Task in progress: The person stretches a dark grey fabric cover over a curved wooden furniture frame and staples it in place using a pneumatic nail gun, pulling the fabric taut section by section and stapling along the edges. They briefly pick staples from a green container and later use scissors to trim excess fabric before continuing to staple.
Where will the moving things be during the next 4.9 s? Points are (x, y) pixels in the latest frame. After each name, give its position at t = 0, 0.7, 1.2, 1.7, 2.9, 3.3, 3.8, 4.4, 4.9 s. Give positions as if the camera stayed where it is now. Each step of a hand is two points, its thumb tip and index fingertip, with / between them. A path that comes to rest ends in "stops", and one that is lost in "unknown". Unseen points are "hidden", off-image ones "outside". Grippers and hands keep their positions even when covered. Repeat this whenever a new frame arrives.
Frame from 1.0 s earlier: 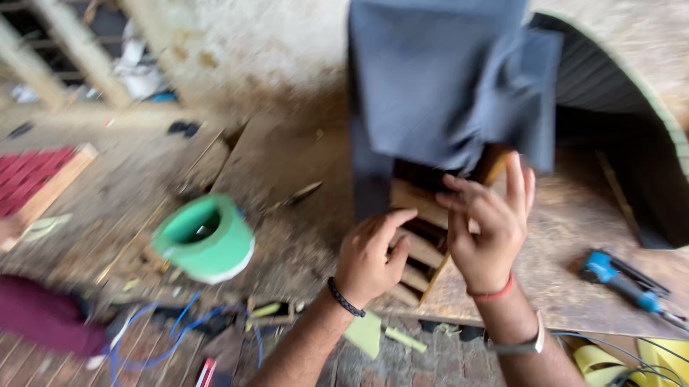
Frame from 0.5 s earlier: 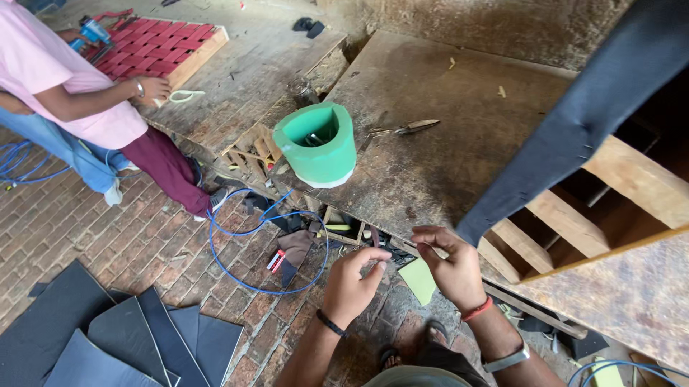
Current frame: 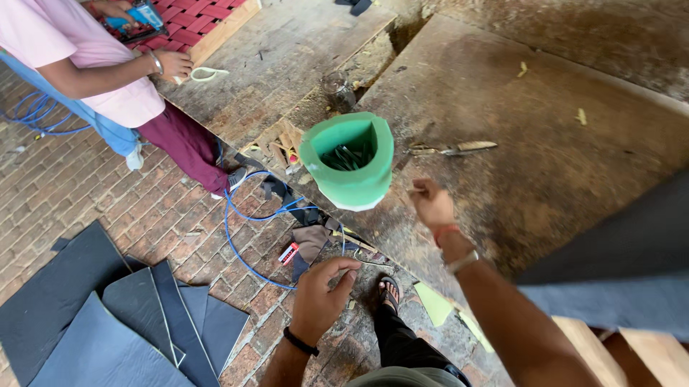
large metal scissors: (452, 148) (450, 159) (477, 275) outside hidden hidden hidden outside outside
dark grey fabric cover: (619, 258) (619, 258) (619, 258) (619, 258) outside outside outside outside outside
left hand: (356, 273)/(358, 264) (360, 209)/(365, 203) (407, 286)/(416, 281) unknown
right hand: (408, 188)/(412, 176) (434, 177)/(433, 172) (464, 305)/(452, 317) outside outside outside outside outside outside

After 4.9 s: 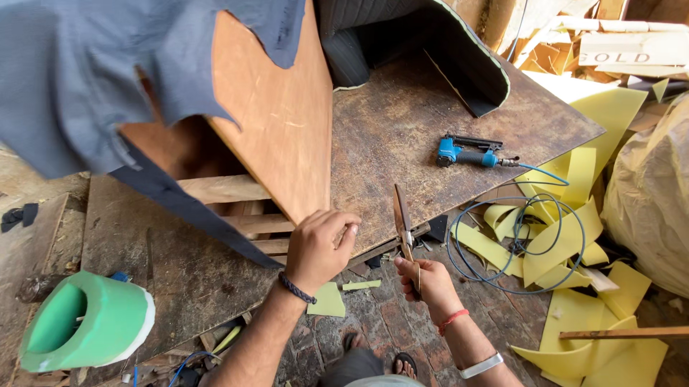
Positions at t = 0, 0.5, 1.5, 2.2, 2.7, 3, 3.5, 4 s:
large metal scissors: (407, 236) (431, 205) (407, 145) (407, 145) (407, 145) (407, 145) hidden hidden
blue pneumatic staple gun: (470, 152) (470, 152) (449, 140) (354, 149) (352, 179) (344, 163) (228, 213) (194, 180)
dark grey fabric cover: (113, 75) (113, 75) (113, 75) (113, 75) (147, 6) (147, 9) (170, 12) (204, 10)
left hand: (354, 224)/(357, 219) (404, 204)/(409, 201) (363, 194)/(367, 193) (108, 130)/(99, 85) (184, 40)/(171, 22) (186, 52)/(166, 33) (200, 68)/(190, 55) (224, 73)/(216, 68)
right hand: (397, 259)/(401, 274) (428, 240)/(428, 252) (439, 180)/(440, 151) (351, 197)/(356, 190) (358, 225)/(366, 214) (355, 208)/(365, 194) (324, 231)/(349, 206) (318, 211)/(335, 201)

